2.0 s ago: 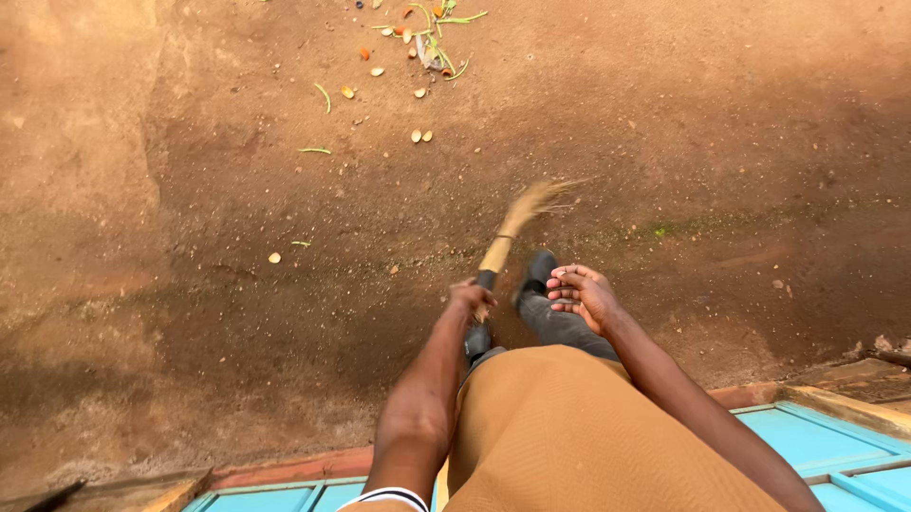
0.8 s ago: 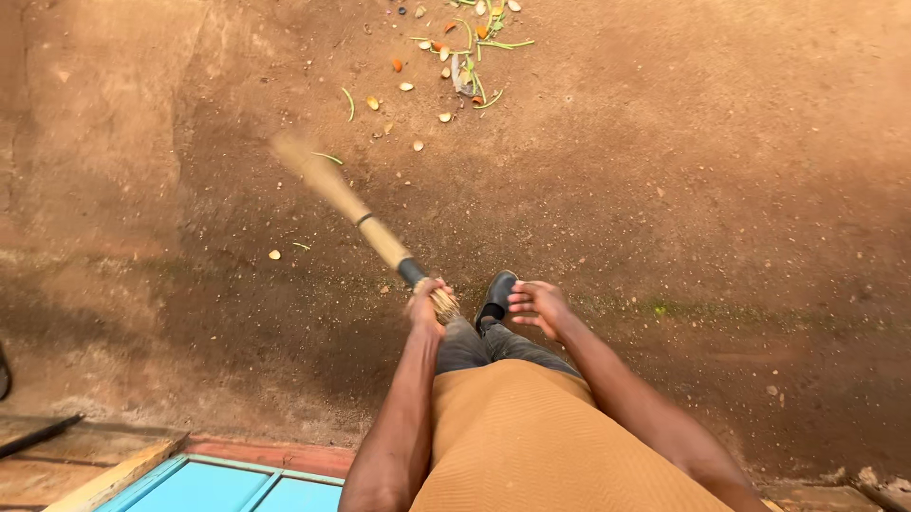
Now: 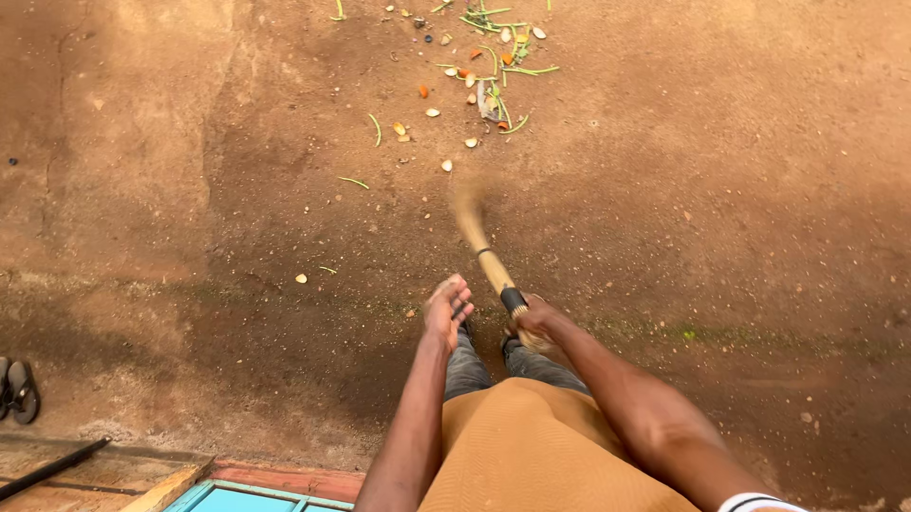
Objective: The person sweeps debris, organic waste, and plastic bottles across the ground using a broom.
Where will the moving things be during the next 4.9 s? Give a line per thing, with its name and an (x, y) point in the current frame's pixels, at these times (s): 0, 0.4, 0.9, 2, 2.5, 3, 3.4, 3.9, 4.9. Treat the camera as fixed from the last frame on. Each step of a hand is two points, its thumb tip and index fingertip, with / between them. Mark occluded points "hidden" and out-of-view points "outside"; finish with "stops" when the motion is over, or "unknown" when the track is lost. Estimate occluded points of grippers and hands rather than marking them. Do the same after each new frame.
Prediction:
straw hand broom: (484, 252) (550, 223) (429, 286) (550, 222) (452, 233) (590, 211) (454, 191) (587, 151) (458, 134)
crumpled clear plastic wrapper: (487, 100) (487, 100) (487, 100) (487, 100) (487, 100) (487, 100) (487, 100) (487, 100) (445, 46)
left hand: (456, 283)/(458, 276) (427, 294)/(433, 291) (425, 299)/(433, 297) (420, 285)/(427, 284) (383, 273)/(391, 273) (393, 231)/(401, 231) (368, 221)/(376, 221) (391, 180)/(399, 181) (369, 213)/(375, 214)
right hand: (512, 329)/(511, 302) (543, 324)/(563, 299) (507, 353)/(494, 317) (537, 323)/(558, 302) (513, 313)/(511, 276) (542, 262)/(546, 264) (532, 255)/(520, 221) (544, 218)/(565, 213) (514, 193)/(511, 172)

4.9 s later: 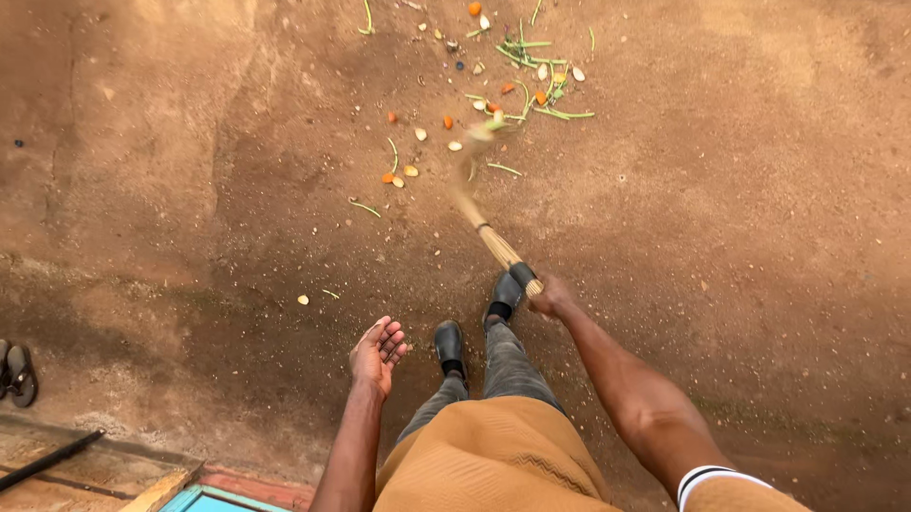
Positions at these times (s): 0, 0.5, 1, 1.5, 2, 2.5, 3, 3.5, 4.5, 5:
straw hand broom: (483, 228) (573, 231) (510, 230) (458, 275) (507, 277) (579, 252) (482, 228) (567, 205) (487, 149) (652, 160)
crumpled clear plastic wrapper: (481, 135) (379, 115) stops
left hand: (381, 324)/(386, 319) (396, 320)/(403, 314) (402, 325)/(409, 319) (401, 333)/(410, 326) (389, 346)/(397, 340) (393, 342)/(401, 335) (407, 323)/(413, 318) (407, 307)/(413, 300) (440, 173)/(445, 176) (477, 153)/(483, 154)
right hand: (534, 303)/(534, 275) (532, 315)/(556, 293) (550, 351)/(562, 305) (529, 366)/(532, 323) (526, 355)/(544, 329) (549, 351)/(573, 326) (591, 316)/(580, 277) (573, 271)/(591, 252) (575, 231)/(569, 194) (599, 226)/(612, 225)

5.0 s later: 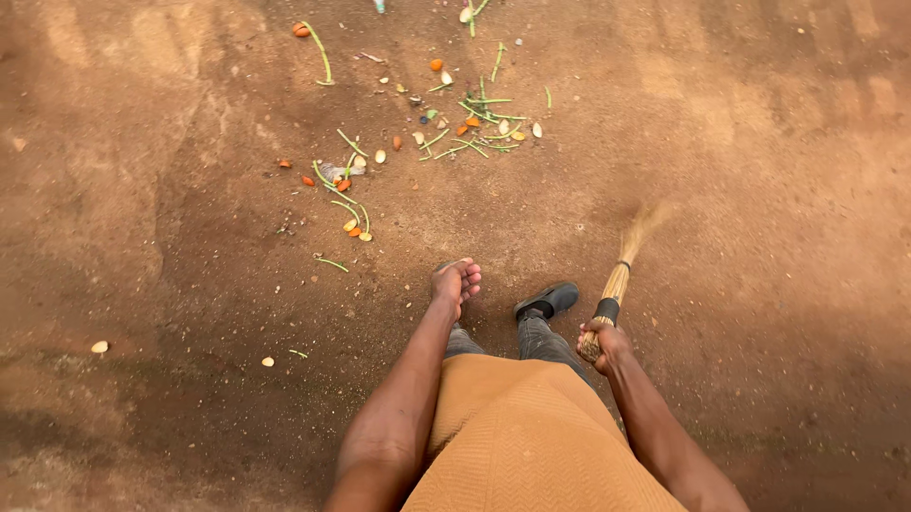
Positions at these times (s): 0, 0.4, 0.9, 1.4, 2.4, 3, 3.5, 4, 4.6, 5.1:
straw hand broom: (623, 265) (470, 245) (623, 234) (533, 221) (607, 212) (476, 201) (534, 203) (573, 189) (518, 191) (579, 177)
bunch of green vegetable stalks: (485, 110) (485, 110) (485, 110) (485, 110) (485, 110) (479, 89) (466, 88) stops
left hand: (465, 262)/(471, 261) (436, 273)/(441, 270) (440, 281)/(445, 278) (443, 273)/(448, 270) (429, 271)/(434, 266) (410, 300)/(415, 296) (411, 295)/(416, 289) (420, 281)/(426, 275) (431, 259)/(436, 256) (464, 248)/(469, 245)
right hand: (581, 326)/(590, 320) (565, 313)/(551, 278) (578, 288)/(590, 284) (605, 325)/(600, 287) (587, 307)/(608, 284) (580, 270)/(559, 235) (546, 273)/(556, 250) (560, 290)/(577, 263) (588, 289)/(596, 258) (583, 252)/(597, 235)

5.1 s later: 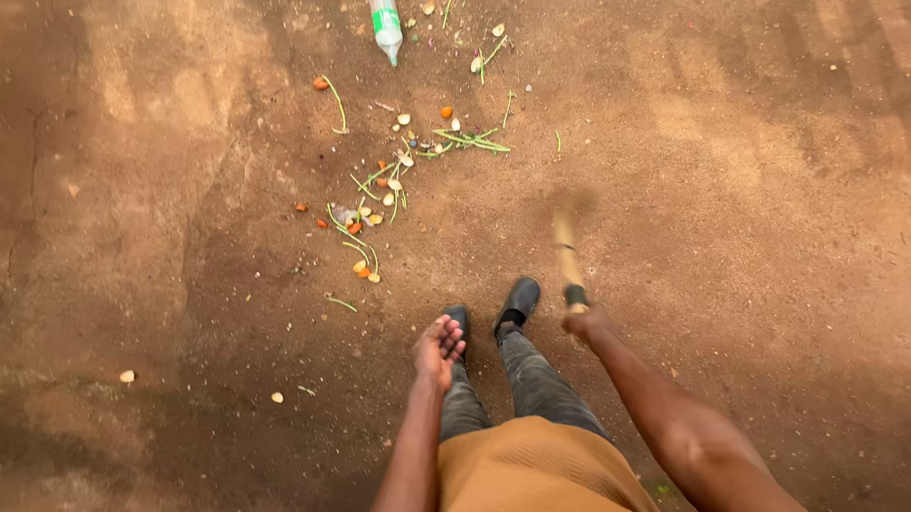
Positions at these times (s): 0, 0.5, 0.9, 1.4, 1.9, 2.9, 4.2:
straw hand broom: (567, 247) (559, 190) (576, 218) (602, 173) (508, 168) (492, 202) (464, 206)
round orange peel: (447, 112) (447, 112) (447, 112) (447, 112) (440, 71) hidden hidden
bunch of green vegetable stalks: (473, 141) (448, 135) (447, 126) (447, 126) (427, 108) (416, 136) (416, 136)
left hand: (443, 323)/(449, 318) (456, 305)/(461, 300) (460, 300)/(464, 295) (460, 259)/(465, 256) (442, 238)/(449, 237) (456, 239)/(462, 238) (453, 247)/(459, 245)
right hand: (569, 326)/(586, 306) (607, 308)/(622, 269) (572, 293)/(588, 278) (610, 287)/(633, 258) (594, 247)/(585, 210) (591, 295)/(580, 254) (568, 279)/(556, 235)

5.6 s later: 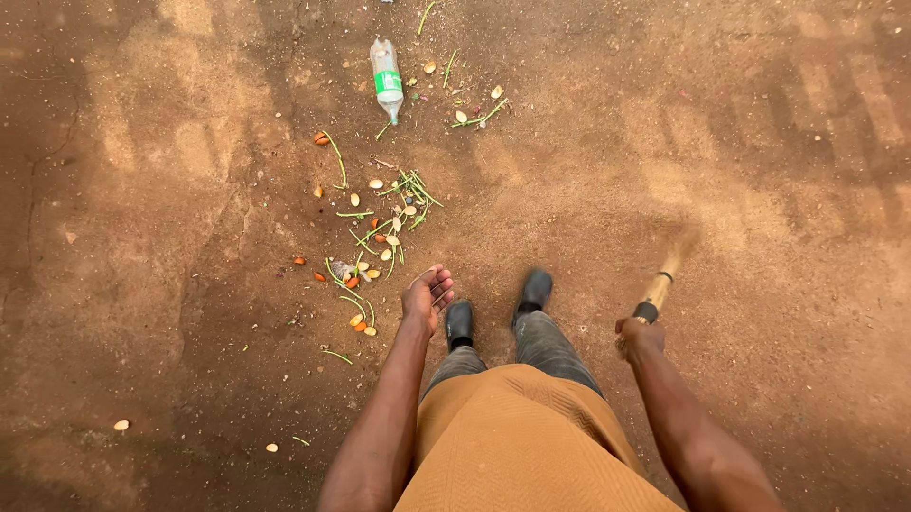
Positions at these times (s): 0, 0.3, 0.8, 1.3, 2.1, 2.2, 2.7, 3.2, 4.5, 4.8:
straw hand broom: (665, 274) (578, 219) (684, 183) (560, 174) (596, 157) (548, 146) (544, 195) (399, 388) (343, 370) (449, 420)
left hand: (433, 271)/(440, 268) (448, 271)/(453, 269) (501, 237)/(506, 235) (487, 268)/(489, 265) (476, 292)/(479, 287) (479, 293)/(482, 288) (463, 317)/(467, 311) (453, 361)/(457, 356) (469, 452)/(466, 443) (476, 436)/(474, 428)
right hand: (616, 328)/(640, 326) (607, 297)/(609, 269) (674, 285)/(696, 256) (633, 232)/(619, 201) (626, 220)/(632, 194) (623, 213)/(617, 178) (544, 255)/(546, 252) (511, 347)/(474, 338) (447, 360)/(443, 353) (474, 337)/(467, 332)

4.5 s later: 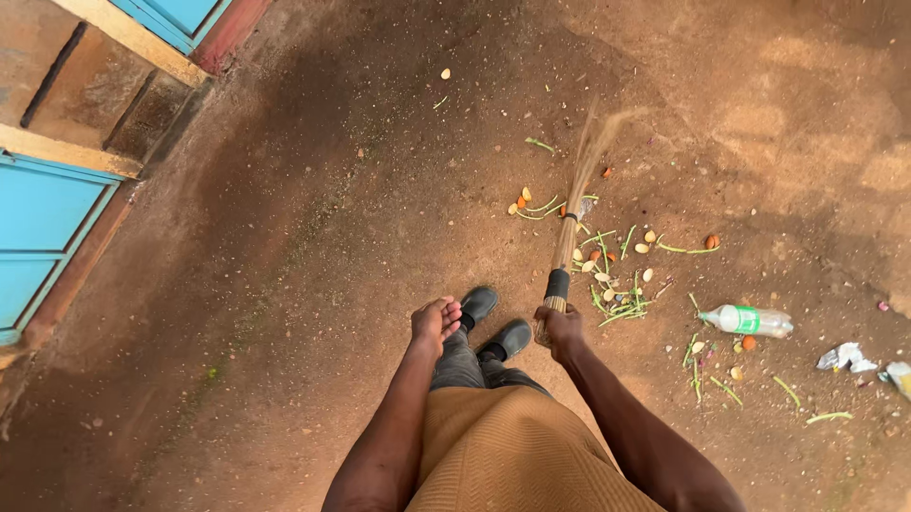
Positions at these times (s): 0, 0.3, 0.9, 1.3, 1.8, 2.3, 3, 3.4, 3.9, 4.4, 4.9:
straw hand broom: (571, 218) (471, 287) (473, 207) (478, 190) (391, 170) (502, 82) (474, 84) (381, 126) (468, 30) (327, 117) (398, 73)
pale oval peel: (446, 74) (446, 74) (446, 74) (446, 74) (446, 74) (446, 74) (414, 20) outside outside outside outside
left hand: (445, 298)/(452, 298) (456, 311)/(461, 311) (451, 280)/(458, 283) (410, 220)/(416, 221) (406, 208)/(413, 209) (378, 189)/(387, 188) (385, 187)/(394, 187) (398, 182)/(407, 181) (405, 149)/(414, 150) (414, 106)/(413, 117) (393, 177)/(378, 153)
right hand: (536, 315)/(542, 313) (546, 349)/(547, 341) (527, 309)/(529, 292) (512, 257)/(512, 255) (464, 242)/(468, 220) (479, 160)/(483, 166) (481, 151)/(480, 153) (466, 181)/(469, 181) (463, 119)/(463, 123) (452, 67)/(445, 71) (480, 26)/(475, 34)

